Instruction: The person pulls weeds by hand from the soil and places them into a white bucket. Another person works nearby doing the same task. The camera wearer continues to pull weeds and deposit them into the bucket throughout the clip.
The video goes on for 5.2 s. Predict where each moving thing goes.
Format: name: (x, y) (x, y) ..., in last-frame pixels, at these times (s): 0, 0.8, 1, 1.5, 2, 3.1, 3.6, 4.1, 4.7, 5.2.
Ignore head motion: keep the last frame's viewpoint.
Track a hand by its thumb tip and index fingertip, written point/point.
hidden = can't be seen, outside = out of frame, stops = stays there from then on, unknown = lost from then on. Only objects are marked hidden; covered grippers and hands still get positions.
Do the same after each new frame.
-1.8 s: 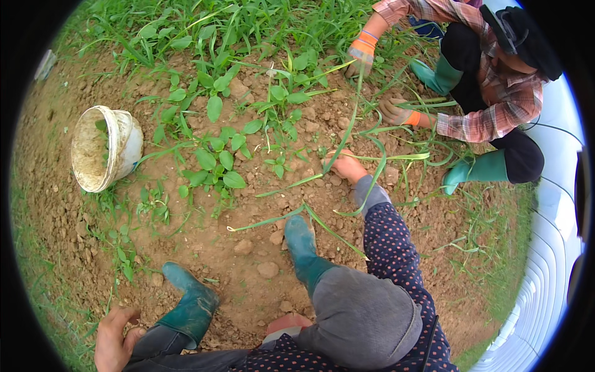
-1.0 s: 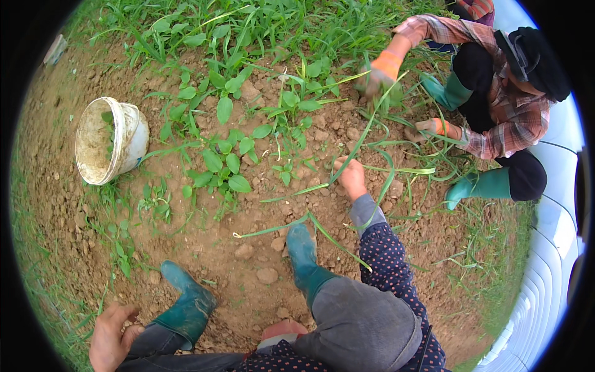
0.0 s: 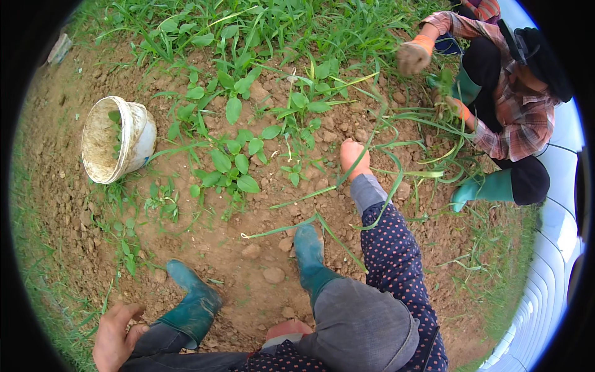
bunch of broadleaf weeds and grass: (303, 105) (296, 116) (284, 117) (295, 114) (349, 130) (342, 136) (299, 163) (319, 150) (300, 166) (357, 123)
right hand: (346, 144)/(347, 148) (307, 127)/(306, 123) (301, 128)/(300, 126) (300, 133)/(304, 132) (335, 138)/(339, 134) (324, 141)/(325, 146) (313, 165)/(313, 162) (313, 162)/(314, 161) (302, 173)/(301, 171) (340, 133)/(338, 122)

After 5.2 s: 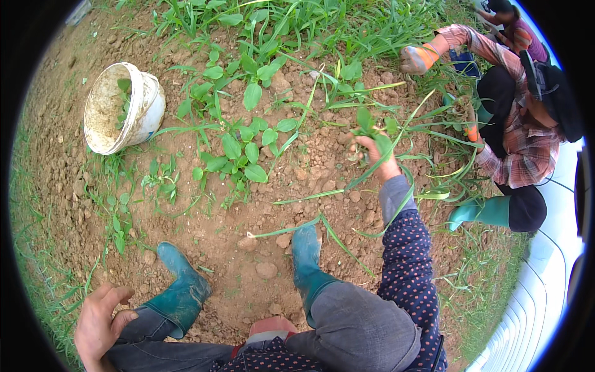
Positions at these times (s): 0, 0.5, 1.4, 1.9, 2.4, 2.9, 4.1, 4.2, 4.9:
bunch of broadleaf weeds and grass: (374, 130) (303, 124) (282, 147) (285, 164) (314, 161) (305, 116) (382, 135) (384, 138) (418, 193)
right hand: (355, 138)/(354, 126) (304, 129)/(307, 129) (300, 149)/(300, 152) (300, 157)/(301, 157) (319, 160)/(318, 165) (320, 116)/(321, 118) (354, 134)/(351, 129) (360, 136)/(358, 132) (396, 183)/(398, 183)

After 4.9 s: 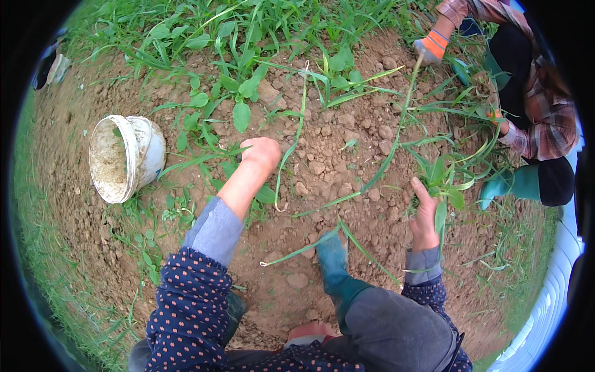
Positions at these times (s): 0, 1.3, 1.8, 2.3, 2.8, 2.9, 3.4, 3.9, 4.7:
bunch of broadleaf weeds and grass: (440, 184) (424, 193) (424, 194) (423, 191) (420, 190) (419, 189) (421, 191) (417, 191) (415, 189)
clump of broadleaf weeds: (244, 168) (242, 185) (255, 188) (250, 196) (250, 196) (250, 196) (250, 196) (231, 199) (235, 195)
left hand: (265, 157)/(265, 155) (240, 161)/(238, 165) (254, 159)/(254, 155) (275, 127)/(271, 126) (244, 197)/(246, 193) (245, 182)/(245, 176) (233, 186)/(233, 188) (257, 191)/(255, 181) (257, 188)/(257, 187)
right hand: (414, 178)/(417, 176) (398, 190)/(406, 176) (397, 191)/(400, 182) (393, 191)/(401, 176) (394, 191)/(396, 183) (391, 191)/(393, 184) (391, 193)/(394, 186) (386, 195)/(390, 184) (382, 195)/(386, 183)

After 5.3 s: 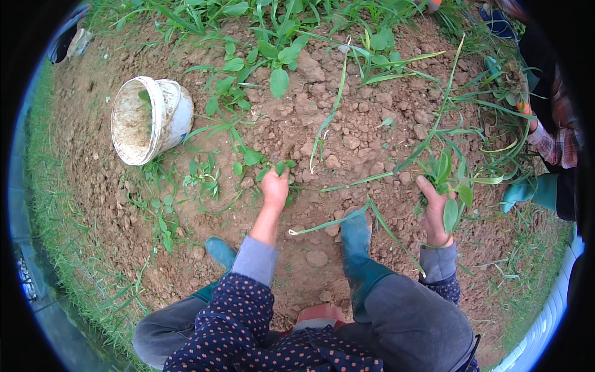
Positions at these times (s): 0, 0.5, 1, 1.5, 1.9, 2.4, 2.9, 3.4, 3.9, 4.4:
bunch of broadleaf weeds and grass: (446, 181) (403, 167) (221, 148) (54, 136) (143, 117) stops
clump of broadleaf weeds: (277, 177) (265, 180) (240, 241) (67, 144) (143, 124) stops
small translucent plastic piece: hidden hidden hidden (241, 180) (241, 180) (241, 180) (241, 180) (241, 180) (241, 180) (263, 179)
left hand: (286, 168)/(284, 168) (278, 164)/(280, 163) (214, 203)/(218, 166) (69, 148)/(64, 145) (241, 143)/(244, 136) (244, 118)/(245, 119) (247, 125)/(242, 129) (228, 130)/(231, 133) (273, 162)/(266, 160) (271, 159)/(264, 159)
right hand: (419, 179)/(422, 170) (366, 187)/(367, 163) (256, 217)/(229, 180) outside/(320, 358) outside/(323, 345) (349, 359)/(310, 321) (340, 369)/(299, 333) (345, 361)/(313, 337) outside/(315, 353) unknown

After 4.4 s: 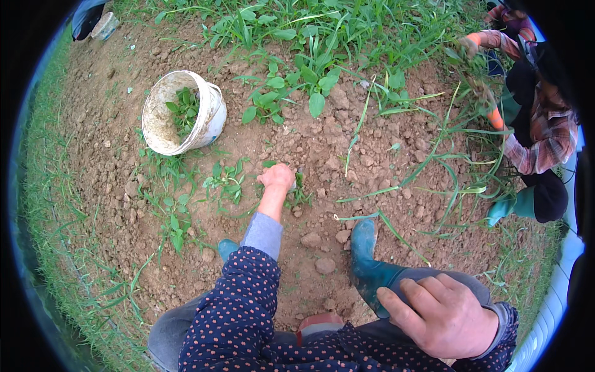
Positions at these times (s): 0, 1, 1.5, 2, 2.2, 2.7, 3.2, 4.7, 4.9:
small leafy weed sprig: (271, 165) (278, 163) (281, 164) (289, 177) (288, 185) (291, 167) (300, 159) (281, 164) (282, 165)
left hand: (290, 172)/(282, 172) (290, 170)/(288, 176) (294, 167)/(291, 173) (291, 194)/(290, 194) (285, 194)/(282, 190) (290, 177)/(290, 173) (291, 174)/(291, 172) (285, 178)/(289, 167) (289, 176)/(289, 169)

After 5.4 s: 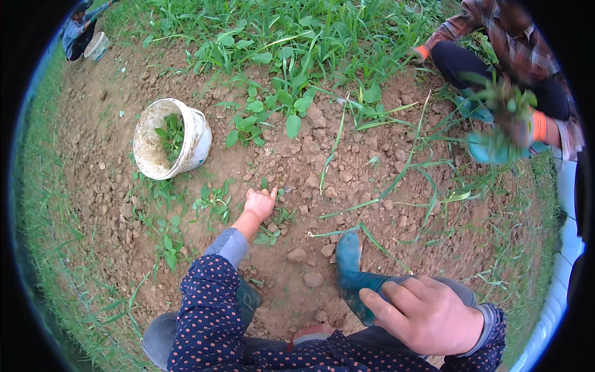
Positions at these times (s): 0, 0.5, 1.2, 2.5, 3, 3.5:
small translucent plastic piece: hidden (237, 222) (278, 228) (323, 249) stops
small leafy weed sprig: (264, 184) (259, 201) (280, 191) (247, 193) (255, 193) (255, 194)
left hand: (268, 200)/(273, 188) (251, 198)/(251, 196) (277, 206)/(275, 207) (251, 214)/(249, 211) (257, 209)/(253, 209) (258, 213)/(254, 210)
right hand: (390, 318)/(373, 295) (379, 323)/(360, 299) (383, 331)/(362, 306) stops

